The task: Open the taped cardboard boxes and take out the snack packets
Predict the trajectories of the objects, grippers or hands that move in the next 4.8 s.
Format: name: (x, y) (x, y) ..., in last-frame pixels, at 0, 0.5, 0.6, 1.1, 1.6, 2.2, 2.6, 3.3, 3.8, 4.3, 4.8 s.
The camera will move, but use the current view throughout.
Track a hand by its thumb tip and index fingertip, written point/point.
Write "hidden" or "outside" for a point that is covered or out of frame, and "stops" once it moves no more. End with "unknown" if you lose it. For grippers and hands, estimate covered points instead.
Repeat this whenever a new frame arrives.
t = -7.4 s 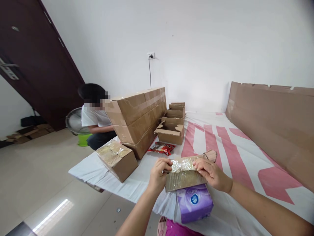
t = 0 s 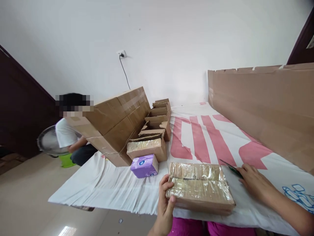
green utility knife: (234, 170) (206, 159) (197, 170) (185, 177) (214, 175) (194, 178) (203, 172) (190, 179) (192, 179) (217, 179) (235, 172)
left hand: (172, 196)/(172, 186) (170, 196)/(171, 186) (171, 196)/(172, 186) (171, 196)/(172, 187) (170, 194)/(170, 186) (171, 195)/(171, 187) (171, 194)/(167, 180) (174, 181)/(172, 181) (172, 184)/(177, 180) (172, 185)/(178, 180) (170, 189)/(186, 183)
right hand: (241, 177)/(235, 172) (210, 161)/(202, 150) (200, 175)/(192, 164) (194, 178)/(185, 176) (225, 174)/(220, 177) (211, 181)/(203, 179) (212, 172)/(213, 173) (206, 180)/(198, 179) (206, 178)/(201, 178) (225, 178)/(223, 179) (242, 174)/(244, 177)

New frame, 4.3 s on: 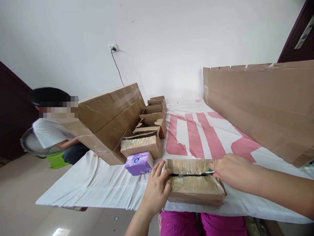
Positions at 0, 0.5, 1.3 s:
green utility knife: (210, 172) (228, 166) hidden
left hand: (167, 180)/(173, 175) (165, 184)/(181, 178) (165, 186)/(182, 180)
right hand: (218, 171)/(216, 172) (234, 167)/(236, 169) (182, 176)/(180, 180)

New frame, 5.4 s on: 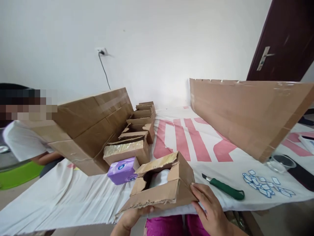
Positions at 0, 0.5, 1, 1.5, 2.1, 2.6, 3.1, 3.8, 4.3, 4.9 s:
cardboard box with crinkled tape: (159, 184) (177, 190) (177, 194) (177, 188) (177, 190) (177, 190) (177, 190) (174, 189) (114, 197) (106, 203)
pastel wet wipes pack with white lid: (159, 178) (159, 178) (159, 178) (159, 178) (159, 178) (159, 178) (173, 185) (168, 182) (193, 149) (188, 170)
left hand: (153, 208)/(156, 194) (150, 200)/(151, 178) (170, 202)/(171, 184) (152, 183)/(158, 176) (156, 187)/(155, 183) (154, 205)/(159, 161) (152, 216)/(160, 160) (147, 214)/(153, 162) (87, 224)/(99, 175) (155, 229)/(160, 208)
right hand: (197, 200)/(191, 187) (217, 194)/(213, 185) (185, 206)/(184, 192) (191, 197)/(193, 187) (192, 189)/(199, 185) (202, 189)/(193, 183) (189, 192)/(178, 180) (180, 187)/(168, 173) (203, 146)/(200, 138) (199, 176)/(199, 161)

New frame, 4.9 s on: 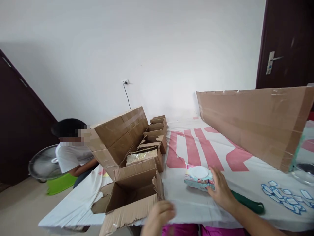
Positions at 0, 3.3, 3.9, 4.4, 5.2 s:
cardboard box with crinkled tape: (132, 195) (149, 179) (148, 168) (147, 161) (150, 154)
pastel wet wipes pack with white lid: (200, 178) (189, 189) (189, 188) (189, 188) (150, 184)
left hand: (168, 224)/(173, 207) (146, 194)/(142, 191) unknown
right hand: (210, 184)/(209, 169) (198, 187)/(202, 188) (198, 189)/(202, 189) (198, 188)/(202, 189) (191, 205)/(189, 199)

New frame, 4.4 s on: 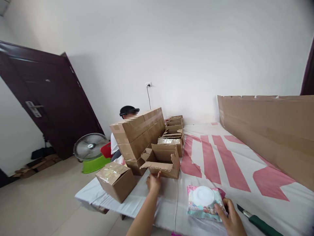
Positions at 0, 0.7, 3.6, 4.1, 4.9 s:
cardboard box with crinkled tape: (162, 162) (162, 154) stops
pastel wet wipes pack with white lid: (206, 202) (164, 187) (160, 172) stops
smooth taped cardboard box: (116, 181) (116, 181) hidden (208, 191) (208, 187)
left hand: (159, 172)/(156, 171) (158, 193)/(158, 181) unknown
right hand: (216, 205)/(220, 206) (207, 222)/(204, 214) outside/(197, 216) outside outside/(235, 235)

